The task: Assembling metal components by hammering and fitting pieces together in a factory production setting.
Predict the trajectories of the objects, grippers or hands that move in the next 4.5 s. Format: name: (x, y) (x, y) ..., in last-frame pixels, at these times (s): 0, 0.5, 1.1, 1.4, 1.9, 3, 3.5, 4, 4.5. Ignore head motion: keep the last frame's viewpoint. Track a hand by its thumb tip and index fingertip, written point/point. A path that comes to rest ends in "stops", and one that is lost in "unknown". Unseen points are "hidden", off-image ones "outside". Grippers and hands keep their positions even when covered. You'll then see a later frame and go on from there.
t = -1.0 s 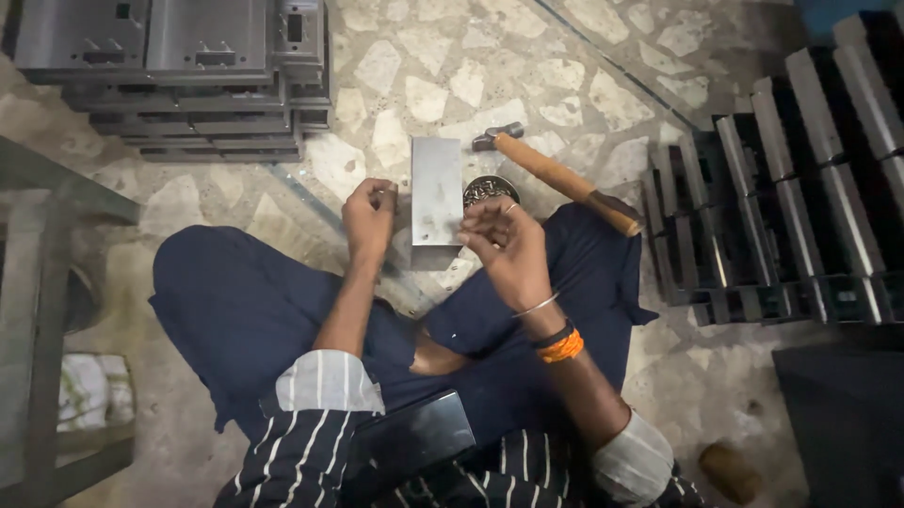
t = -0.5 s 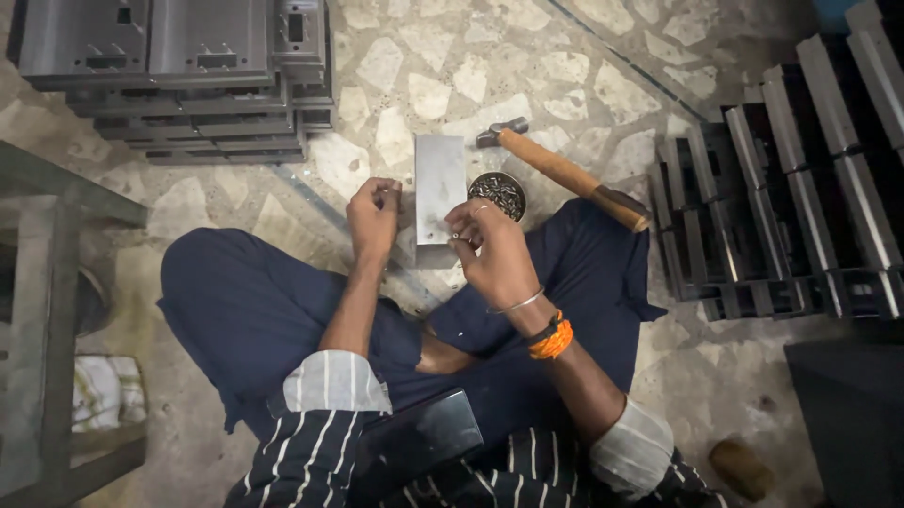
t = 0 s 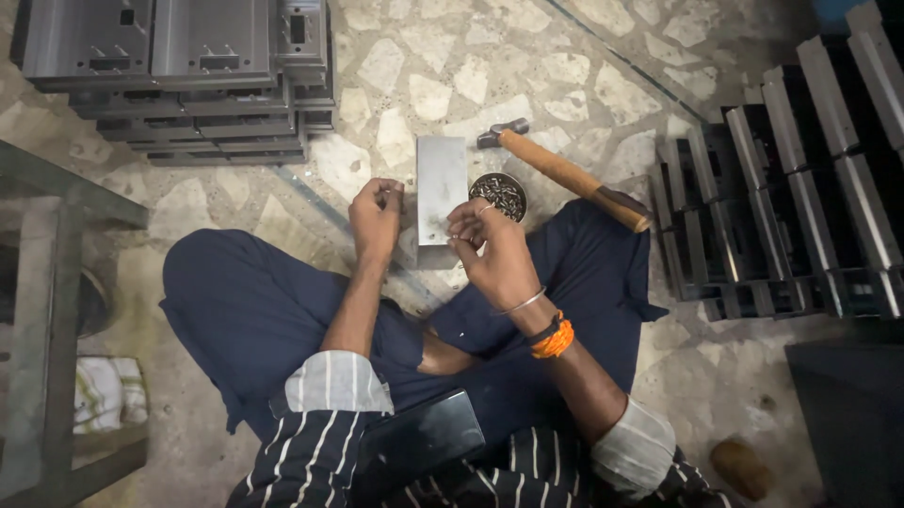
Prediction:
long silver metal panel with cutouts: hidden hidden outside outside outside (491, 39) (471, 88) (459, 94) (455, 88)
left hand: (399, 185)/(398, 189) (399, 187)/(398, 189) (506, 152)/(509, 147) (688, 189)/(686, 175) (872, 149)/(865, 144) (445, 147)/(438, 120) (418, 122)/(427, 125) (438, 144)/(434, 140) (426, 124)/(424, 113)
right hand: (452, 245)/(452, 223) (454, 244)/(457, 219) (563, 212)/(568, 201) (886, 183)/(891, 161) outside (566, 177)/(542, 154) (516, 207)/(517, 157) (497, 217)/(508, 163) (501, 202)/(502, 160)

